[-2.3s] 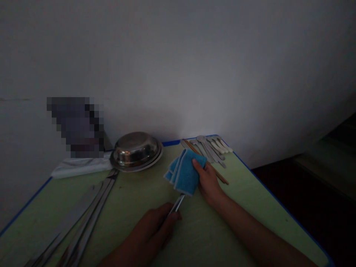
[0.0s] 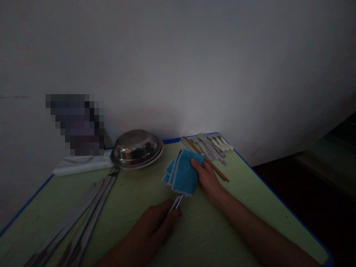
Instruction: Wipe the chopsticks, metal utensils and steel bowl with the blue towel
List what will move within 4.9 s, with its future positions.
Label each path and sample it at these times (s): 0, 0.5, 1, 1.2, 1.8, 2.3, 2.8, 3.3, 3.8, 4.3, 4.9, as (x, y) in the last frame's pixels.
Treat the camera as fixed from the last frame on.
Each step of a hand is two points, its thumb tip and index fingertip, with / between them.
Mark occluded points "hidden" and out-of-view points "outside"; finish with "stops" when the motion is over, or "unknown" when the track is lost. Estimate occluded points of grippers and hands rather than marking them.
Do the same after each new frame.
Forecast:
blue towel: (183, 171) (186, 173) (184, 172) (185, 173) (187, 169) (196, 171) (191, 175) (186, 164) (185, 169) (192, 175) (195, 159)
steel table knife: (180, 198) (178, 202) (181, 198) (181, 198) (178, 193) (167, 182) (159, 177) (162, 177) (164, 176) (174, 179) (179, 179)
left hand: (179, 213)/(178, 225) (181, 213)/(180, 224) (180, 214)/(180, 226) (179, 216)/(179, 227) (175, 205)/(178, 215) (166, 192)/(171, 196) (160, 189)/(165, 193) (162, 190)/(167, 194) (163, 190)/(169, 194) (170, 197)/(173, 205) (172, 199)/(176, 208)
right hand: (192, 160)/(189, 159) (193, 164)/(192, 162) (192, 160)/(189, 158) (191, 160)/(190, 160) (201, 158)/(200, 155) (209, 168)/(201, 169) (209, 161)/(199, 157) (186, 191)/(187, 187) (190, 184)/(191, 183) (197, 178)/(201, 161) (205, 155)/(203, 156)

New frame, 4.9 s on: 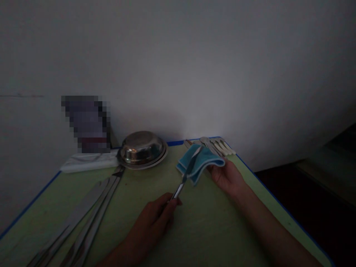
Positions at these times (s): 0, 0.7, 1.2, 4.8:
blue towel: (200, 162) (190, 175) (207, 175) (150, 132)
steel table knife: (184, 180) (181, 202) (188, 198) hidden
left hand: (177, 200)/(181, 209) (181, 208)/(182, 220) (182, 211)/(184, 223) unknown
right hand: (210, 158)/(208, 158) (203, 158)/(196, 160) (206, 161)/(205, 171) (155, 122)/(164, 119)

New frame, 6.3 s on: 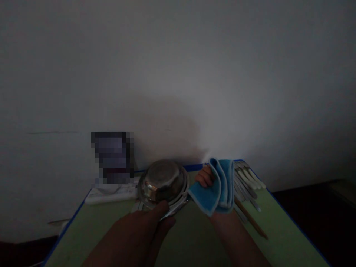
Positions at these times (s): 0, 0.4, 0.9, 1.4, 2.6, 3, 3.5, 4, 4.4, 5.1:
blue towel: (216, 187) (210, 192) (193, 180) (184, 177) hidden (198, 166) (199, 167) (229, 178) (231, 178) (216, 189)
steel table knife: (185, 201) (183, 212) (184, 209) (175, 205) (192, 196) (191, 197) (192, 197) (198, 200) (205, 203) (193, 215)
left hand: (173, 218)/(173, 215) (188, 217)/(186, 218) (191, 217)/(182, 195) (174, 190)/(178, 194) (185, 217)/(184, 222) (182, 215)/(182, 220) (185, 216)/(184, 220) (174, 239)/(179, 227) (181, 255)/(194, 253) (181, 243)/(184, 242)
right hand: (217, 165)/(216, 178) (214, 169)/(209, 181) (207, 159)/(194, 164) (203, 158)/(191, 161) unknown

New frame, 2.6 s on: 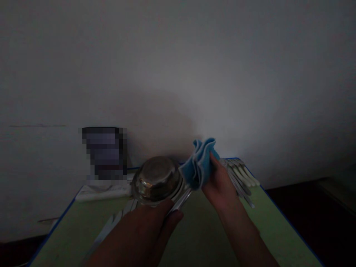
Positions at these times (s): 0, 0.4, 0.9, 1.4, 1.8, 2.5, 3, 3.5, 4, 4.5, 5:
blue towel: hidden (193, 163) (194, 163) (223, 175) (225, 175) (210, 185) (220, 177) (225, 166) (238, 180) (251, 195) (243, 175)
steel table knife: (186, 193) (185, 193) (186, 193) (192, 197) (199, 199) (187, 212) (190, 198) (195, 184) (195, 199) (202, 223) (203, 209)
left hand: (179, 213)/(178, 219) (176, 211)/(176, 217) (179, 212)/(178, 216) (166, 235)/(172, 223) (173, 251)/(186, 248) (173, 239)/(177, 238) (165, 233)/(171, 241) (162, 219)/(164, 218) (189, 216)/(176, 218) (219, 254)/(214, 203) (201, 233)/(185, 237)

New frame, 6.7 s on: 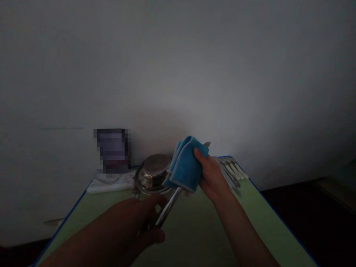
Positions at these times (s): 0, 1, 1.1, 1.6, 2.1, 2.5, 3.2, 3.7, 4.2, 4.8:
blue towel: (186, 164) (183, 171) (179, 170) (181, 165) (202, 158) (198, 162) (199, 161) (202, 161) (187, 167) (199, 162)
steel table knife: (177, 193) (179, 200) (176, 198) (176, 195) (180, 175) (173, 187) (183, 187) (182, 185) (176, 193) (180, 186)
left hand: (157, 230)/(171, 213) (176, 226)/(165, 223) (173, 220)/(163, 220) (163, 225)/(158, 229) (151, 196)/(158, 189) (157, 219)/(161, 214) (162, 221)/(152, 235) (163, 212)/(166, 218) (166, 215)/(167, 204) (152, 214)/(158, 214)
right hand: (197, 147)/(192, 146) (196, 152)/(185, 149) (190, 155)/(183, 152) (198, 151)/(186, 149) (215, 148)/(207, 139) (206, 149)/(199, 142) (208, 149)/(201, 141) (212, 146)/(206, 144) (200, 151)/(191, 148) (210, 148)/(202, 142)

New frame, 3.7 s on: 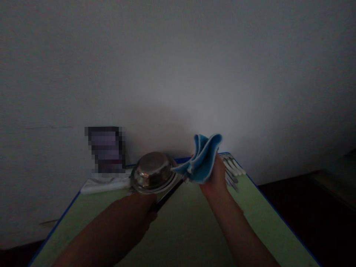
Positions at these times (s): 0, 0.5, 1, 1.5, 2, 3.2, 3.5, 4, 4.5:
blue towel: (200, 159) (184, 165) (197, 160) (190, 163) (187, 164) (178, 164) (177, 164) (187, 155) (190, 154)
steel table knife: (180, 183) (173, 192) (177, 185) (175, 185) (174, 187) (178, 183) (167, 189) (175, 178) (177, 179)
left hand: (160, 212)/(163, 218) (164, 215)/(165, 203) (149, 214)/(155, 214) (161, 211)/(152, 215) (162, 211)/(159, 217) (171, 202)/(169, 204) (168, 198)/(168, 197) (166, 196)/(164, 196) (167, 198)/(167, 200)
right hand: (210, 143)/(203, 141) (198, 149)/(189, 146) (208, 145)/(199, 139) (201, 147)/(193, 145) (198, 149)/(191, 148) unknown

